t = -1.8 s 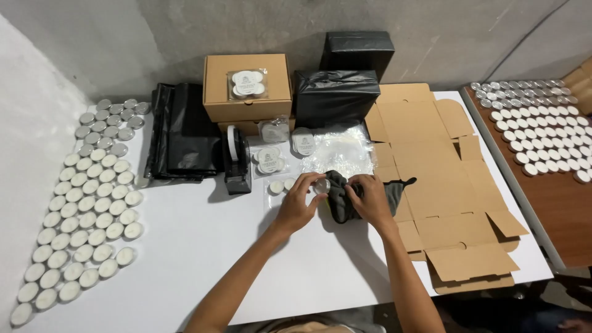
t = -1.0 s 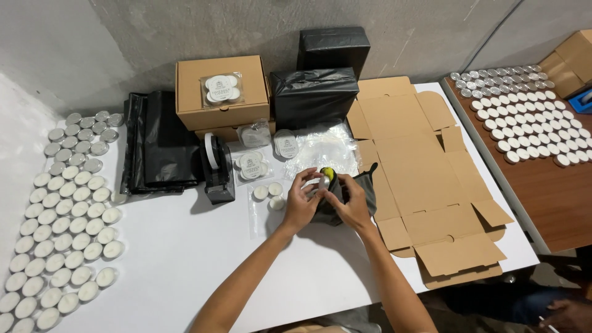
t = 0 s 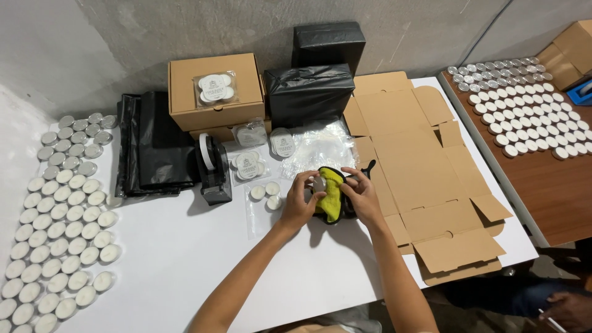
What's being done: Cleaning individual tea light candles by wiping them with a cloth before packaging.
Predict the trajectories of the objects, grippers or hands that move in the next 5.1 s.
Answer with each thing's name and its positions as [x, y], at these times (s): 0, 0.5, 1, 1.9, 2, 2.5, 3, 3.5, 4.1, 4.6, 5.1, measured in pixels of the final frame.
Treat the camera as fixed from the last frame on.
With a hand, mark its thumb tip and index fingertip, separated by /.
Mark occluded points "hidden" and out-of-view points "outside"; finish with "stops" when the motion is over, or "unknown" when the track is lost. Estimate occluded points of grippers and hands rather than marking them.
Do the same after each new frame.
left hand: [325, 189]/[316, 172] [319, 197]/[315, 176] [319, 195]/[312, 179] [321, 197]/[317, 182] [321, 196]/[318, 182] [317, 192]/[314, 181] [316, 190]/[309, 177] [318, 191]/[316, 178] [313, 196]/[317, 184] [317, 192]/[314, 183] [319, 197]/[319, 188]
right hand: [341, 187]/[342, 171] [323, 200]/[329, 170] [324, 191]/[324, 186] [326, 183]/[322, 181] [327, 188]/[322, 186] [324, 188]/[319, 187] [319, 194]/[321, 181] [324, 187]/[322, 176] [320, 187]/[317, 183] [321, 190]/[316, 182] [329, 184]/[322, 181]

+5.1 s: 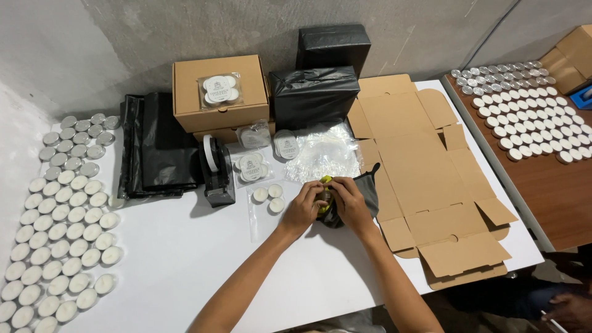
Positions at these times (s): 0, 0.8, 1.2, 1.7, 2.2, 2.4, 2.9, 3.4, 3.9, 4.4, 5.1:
white tea light candle: [324, 196] [316, 185] [317, 185] [323, 191] [321, 191] [322, 189] stops
left hand: [323, 199]/[323, 190] [317, 191]/[314, 181] [319, 192]/[314, 181] [327, 196]/[323, 181] [328, 200]/[320, 178] [328, 200]/[321, 177] [327, 200]/[320, 179] [329, 201]/[321, 178] [326, 196]/[313, 187] [322, 192]/[311, 187] [324, 195]/[320, 177]
right hand: [334, 186]/[327, 183] [328, 197]/[329, 186] stops

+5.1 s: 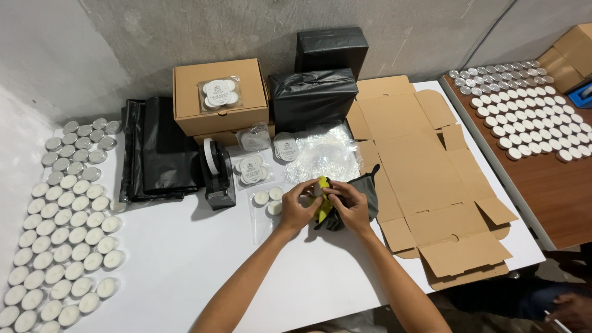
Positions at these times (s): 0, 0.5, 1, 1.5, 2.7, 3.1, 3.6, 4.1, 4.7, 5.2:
right hand: [329, 196]/[329, 181] [327, 190]/[325, 182] [325, 189]/[320, 183] [324, 189]/[319, 185] [323, 191]/[317, 190] [320, 195]/[317, 192] [321, 193]/[326, 186] [325, 192]/[324, 187] [329, 186]/[320, 185] [323, 190]/[325, 178]

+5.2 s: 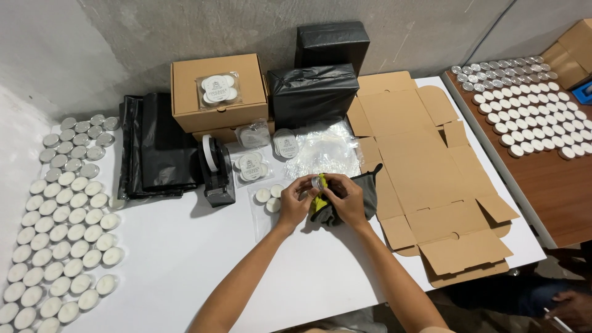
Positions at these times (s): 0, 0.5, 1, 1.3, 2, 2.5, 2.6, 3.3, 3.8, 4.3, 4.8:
white tea light candle: [316, 183] [325, 190] [322, 186] [322, 187] [332, 186] [331, 185] [331, 186] [345, 178] [323, 192] [291, 221] [280, 231]
left hand: [319, 186]/[317, 175] [327, 193]/[323, 177] [325, 192]/[315, 173] [324, 194]/[311, 172] [280, 182]/[288, 178] [263, 168]/[275, 164] [258, 168]/[271, 162] [274, 243]/[266, 218] [265, 238]/[263, 234] [260, 238]/[260, 236] [260, 243]/[257, 240]
right hand: [323, 186]/[325, 174] [333, 181]/[328, 175] [323, 191]/[320, 174] [322, 193]/[323, 177] [325, 191]/[332, 177] [324, 191]/[331, 175] [325, 191]/[331, 175] [336, 184]/[345, 170] [315, 203]/[322, 183] [290, 229]/[289, 211] [282, 238]/[276, 219]

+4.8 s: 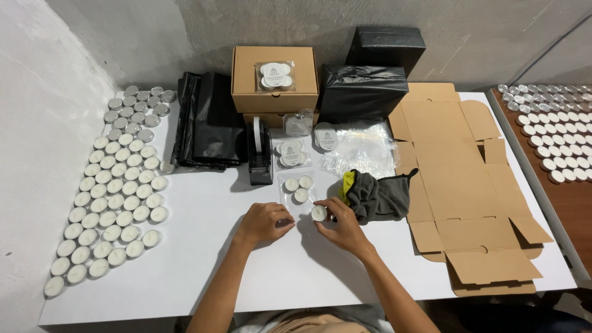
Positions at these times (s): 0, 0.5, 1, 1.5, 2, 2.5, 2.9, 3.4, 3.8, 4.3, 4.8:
white tea light candle: [319, 214] [319, 212] [316, 214] [304, 218] [302, 203] [297, 199] [295, 200] [287, 195] [289, 184] stops
clear plastic bag with tea lights: [299, 197] [298, 196] [297, 194] [297, 193] [298, 191] [295, 187] [295, 188] [293, 187] [294, 185] stops
left hand: [293, 224]/[291, 221] [294, 221]/[290, 218] [292, 216]/[287, 216] [292, 207]/[291, 206] [295, 205]/[294, 204] [297, 209]/[296, 207] [297, 216]/[291, 203] [291, 216]/[285, 210] [290, 214]/[285, 204] [291, 212]/[287, 191] [295, 213]/[287, 189]
right hand: [317, 222]/[313, 203] [316, 221]/[317, 203] [312, 222]/[313, 204] [303, 224]/[299, 215] [305, 213]/[301, 210] [307, 211]/[300, 208] [308, 210]/[304, 201] [297, 218]/[288, 200] [294, 218]/[300, 192] [294, 215]/[309, 186] [298, 215]/[307, 187]

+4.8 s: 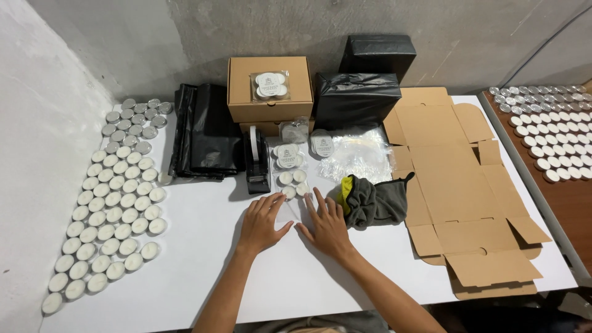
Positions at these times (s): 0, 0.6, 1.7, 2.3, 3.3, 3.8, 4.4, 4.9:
round printed label: [322, 144] [322, 145] [318, 205] [301, 208] [294, 194] [294, 192] [291, 183] [291, 183]
left hand: [293, 222]/[285, 198] [287, 216]/[284, 216] [286, 210]/[284, 209] stops
right hand: [297, 224]/[305, 195] [328, 162]/[327, 152] [324, 210]/[321, 202] [304, 217]/[311, 226] [295, 207]/[304, 216] [299, 211]/[298, 211] [294, 210]/[293, 198] [301, 207]/[299, 194]

